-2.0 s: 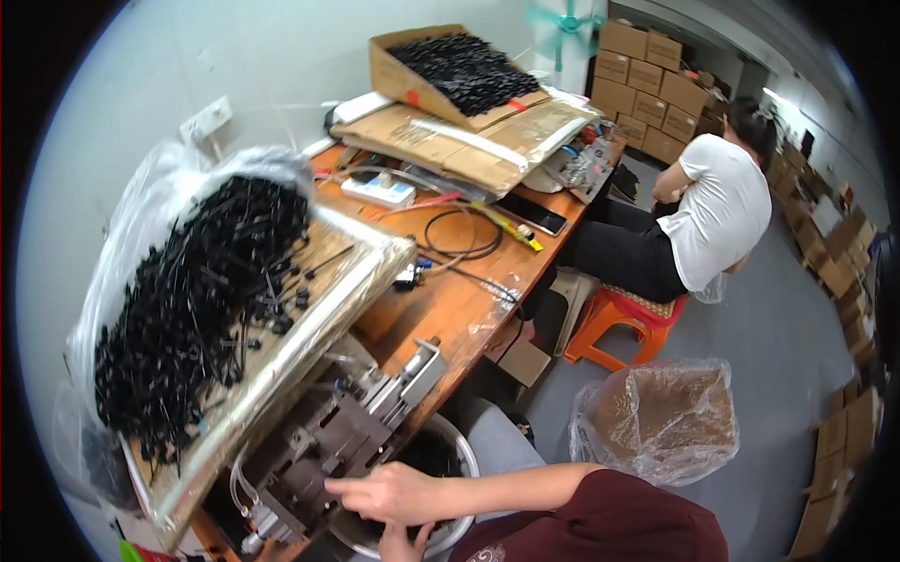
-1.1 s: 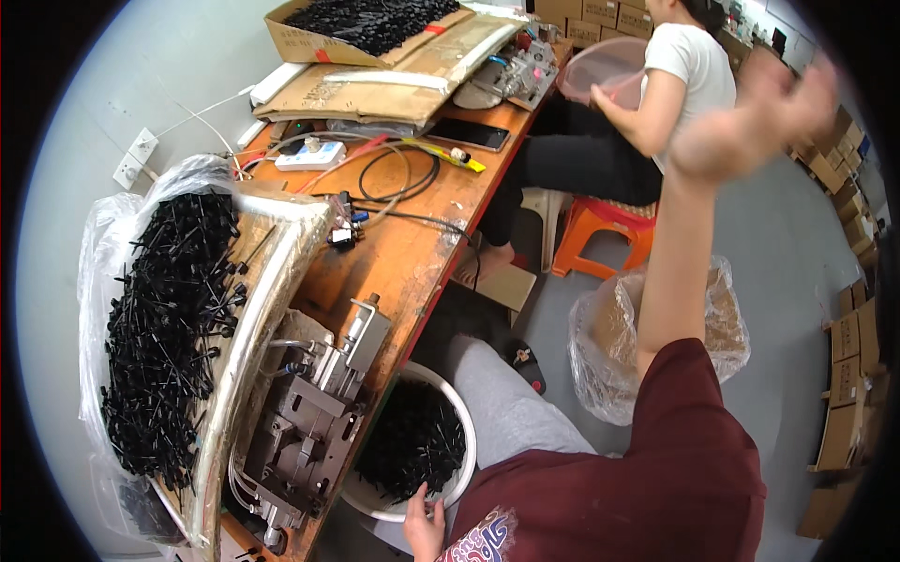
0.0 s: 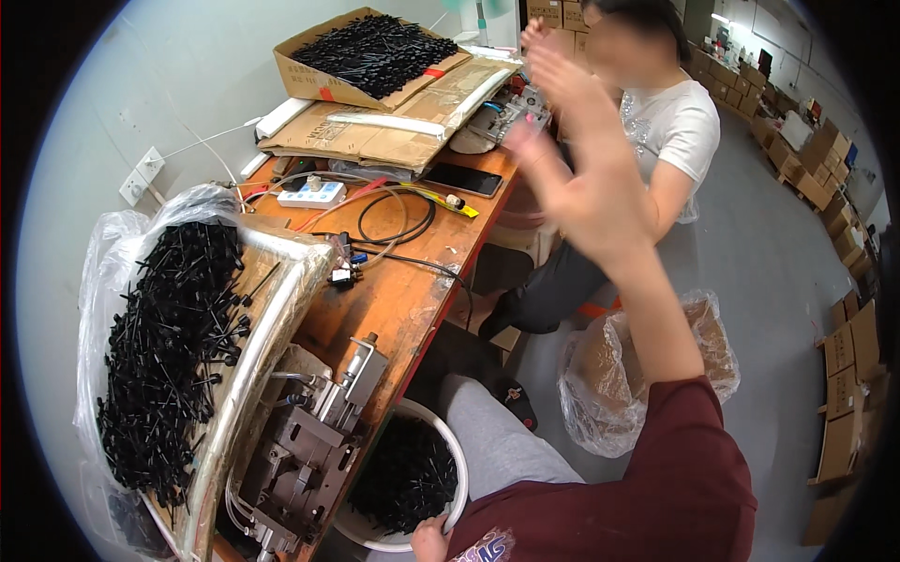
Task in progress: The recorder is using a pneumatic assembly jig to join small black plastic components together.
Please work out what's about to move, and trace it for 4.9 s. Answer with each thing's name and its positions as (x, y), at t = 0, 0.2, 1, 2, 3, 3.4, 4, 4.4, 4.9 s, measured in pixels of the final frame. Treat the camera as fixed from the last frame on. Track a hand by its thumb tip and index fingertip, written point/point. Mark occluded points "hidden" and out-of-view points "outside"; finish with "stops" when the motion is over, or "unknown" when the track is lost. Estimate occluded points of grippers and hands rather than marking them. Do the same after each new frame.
black plastic stem with cylindrical head: hidden hidden hidden hidden hidden (305, 488) (304, 471) (308, 466) (383, 528)
bunch of black plastic stems: hidden hidden (231, 321) (222, 326) (282, 452) (326, 476) (356, 467) (366, 471) hidden
left hand: (453, 527)/(448, 516) (457, 528)/(449, 517) (443, 519)/(433, 508) (444, 520)/(431, 509) (329, 511)/(287, 510) (349, 506)/(317, 503) (346, 497)/(331, 490) (347, 499)/(332, 491) (394, 528)/(383, 517)
right hand: (538, 152)/(546, 118) (459, 392)/(445, 376) (230, 344)/(229, 316) (226, 335)/(230, 317) (261, 456)/(289, 466) (304, 472)/(329, 488) (333, 449)/(361, 475) (341, 467)/(362, 487) (219, 384)/(210, 377)

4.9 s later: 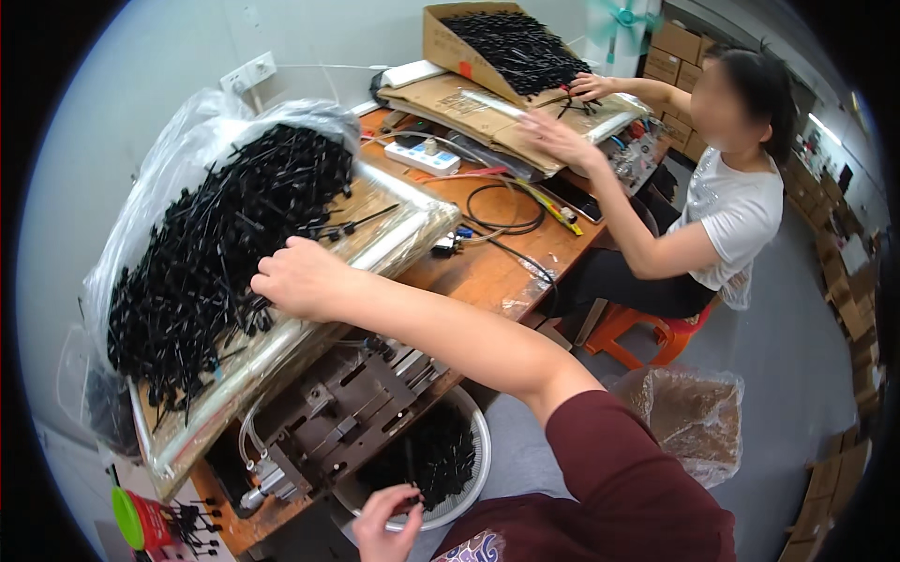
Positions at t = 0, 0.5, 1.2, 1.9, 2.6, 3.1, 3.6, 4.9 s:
black plastic stem with cylindrical head: (409, 502) (423, 496) (450, 488) (457, 495) (467, 478) (464, 478) (464, 482) (443, 476)
left hand: (420, 505)/(415, 491) (430, 501)/(422, 483) (435, 489)/(440, 485) (455, 491)/(457, 490) (465, 484)/(475, 485) (465, 484)/(482, 484) (460, 482)/(488, 485) (458, 479)/(466, 470)
right hand: (286, 298)/(279, 287) (295, 325)/(284, 294) (457, 468)/(459, 461) (480, 443)/(482, 440) (467, 460)/(456, 462) (466, 460)/(459, 465) (453, 443)/(443, 452) (604, 300)/(625, 267)

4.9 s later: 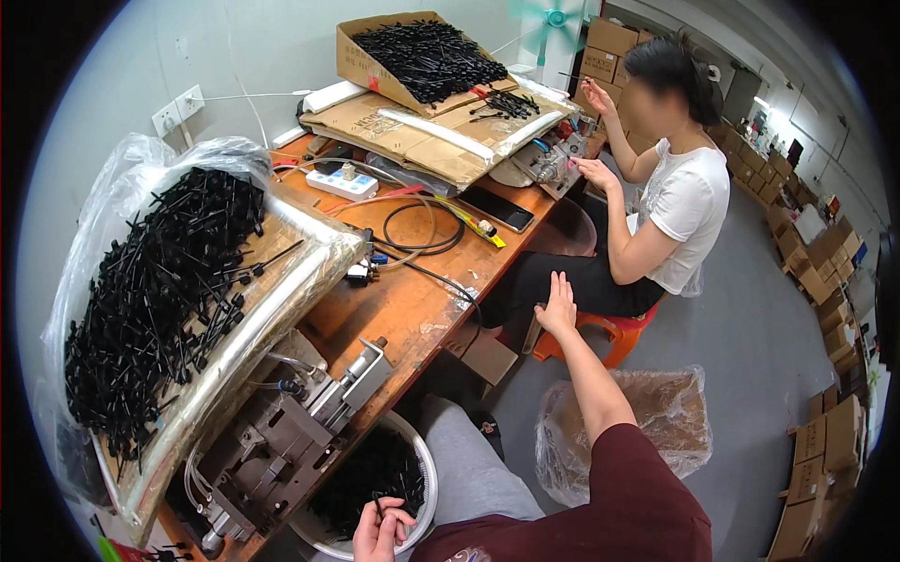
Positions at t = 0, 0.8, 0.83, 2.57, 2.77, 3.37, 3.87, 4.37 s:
black plastic stem with cylindrical head: (378, 510) (389, 522) (390, 521) (392, 535) (395, 537) (402, 533) (400, 532) (396, 538)
left hand: (393, 513)/(401, 502) (399, 522)/(405, 516) (400, 522)/(405, 515) (402, 536)/(398, 531) (405, 537)/(399, 532) (409, 534)/(399, 526) stops
right hand: (538, 307)/(556, 271) (540, 203)/(582, 160) (546, 186)/(590, 142) (586, 19)/outside (608, 18)/outside (491, 49)/(455, 29) (441, 53)/(409, 21) (456, 41)/(445, 5)

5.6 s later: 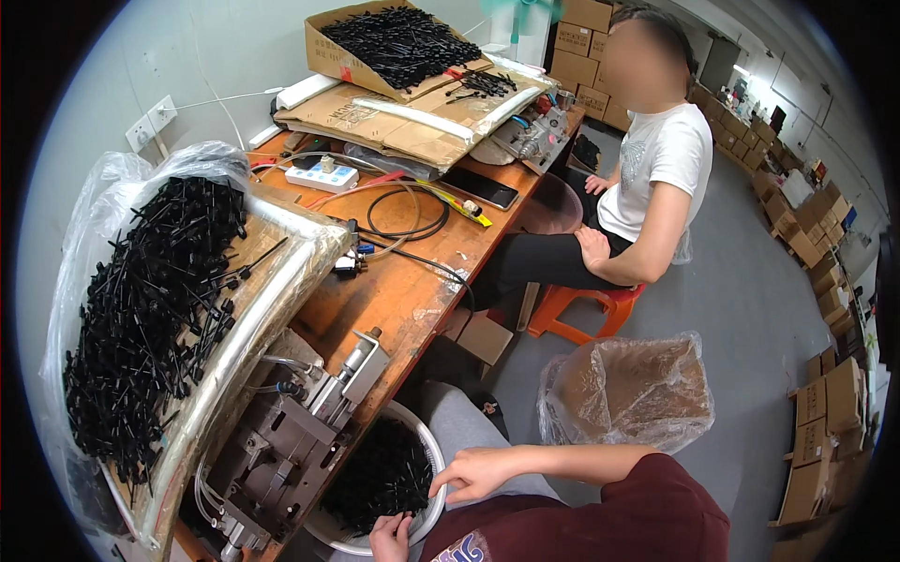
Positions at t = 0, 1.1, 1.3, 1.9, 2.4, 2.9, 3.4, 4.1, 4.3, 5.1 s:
black plastic stem with cylindrical head: (401, 521) (412, 513) (415, 516) (328, 533) (326, 482) (374, 455) (507, 330) (563, 279) (474, 346) (399, 467)
left hand: (407, 519)/(403, 513) (413, 512)/(412, 510) (418, 514)/(416, 512) (326, 534)/(344, 513) (318, 485)/(344, 469) (374, 470)/(382, 451) (409, 477)/(395, 443) (420, 489)/(414, 462) (416, 488)/(403, 457) (430, 506)/(408, 492)
right hand: (454, 503)/(439, 498) (378, 274)/(362, 255) (246, 335)/(239, 327) (224, 319)/(199, 320) (293, 427)/(281, 420) (362, 423)/(357, 421) (518, 310)/(504, 301) (569, 273)/(559, 260) (476, 337)/(473, 336) (392, 465)/(386, 456)

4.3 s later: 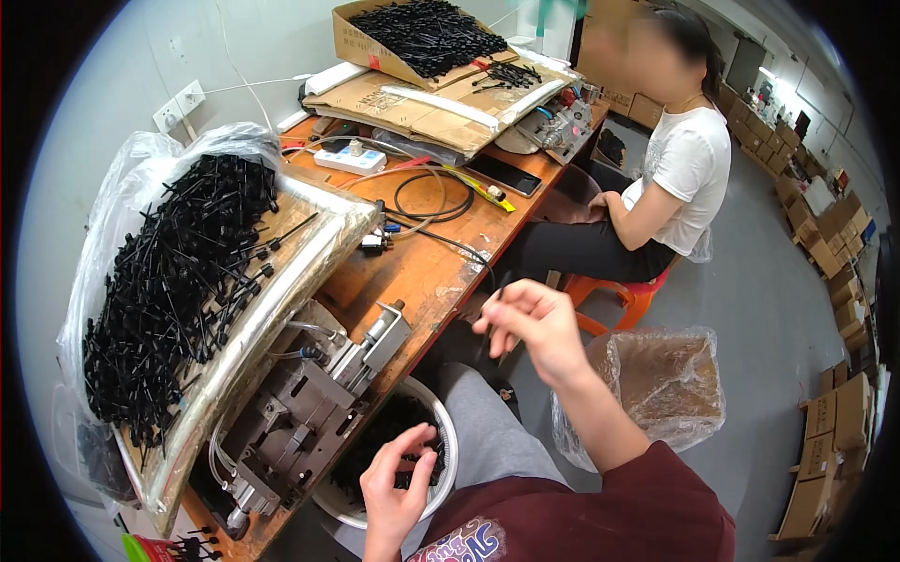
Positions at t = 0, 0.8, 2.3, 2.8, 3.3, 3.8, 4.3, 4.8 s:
black plastic stem with cylindrical head: (492, 316) (413, 431) (407, 423) hidden hidden hidden hidden hidden
left hand: (428, 456)/(418, 424) (441, 472)/(420, 456) (435, 464)/(423, 448) (420, 480)/(402, 464) unknown
right hand: (494, 308)/(492, 307) (407, 428)/(402, 420) (423, 351)/(400, 362) (360, 337)/(355, 343) (368, 376)/(364, 384) (380, 437)/(373, 424) (623, 123)/(628, 117) (445, 394)/(443, 386)

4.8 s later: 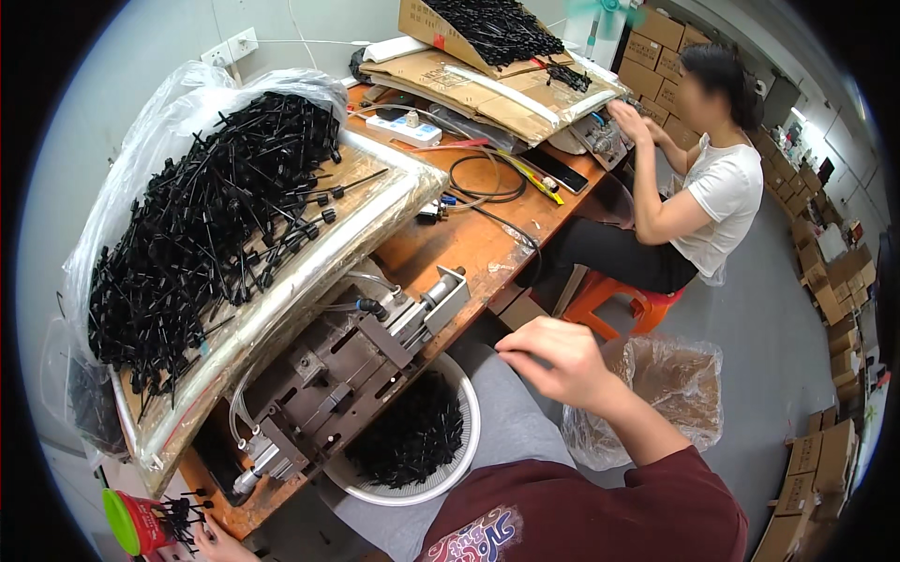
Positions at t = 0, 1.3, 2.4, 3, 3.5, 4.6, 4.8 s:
black plastic stem with cylindrical head: (205, 528) (371, 429) (364, 434) (361, 425) (336, 389) hidden hidden
bunch of black plastic stems: hidden hidden hidden hidden (283, 234) (301, 163) (324, 317)
left hand: (202, 518)/(196, 523) (402, 478)/(383, 462) (393, 482)/(374, 465) (391, 475)/(368, 457) (381, 431)/(364, 420) (401, 448)/(360, 420) (352, 425)/(313, 398)
right hand: (508, 357)/(509, 348) (353, 384)/(354, 404) (346, 402)/(343, 412) (348, 419)/(352, 426) (298, 224)/(284, 215) (288, 210)/(289, 199) (310, 359)/(310, 345)

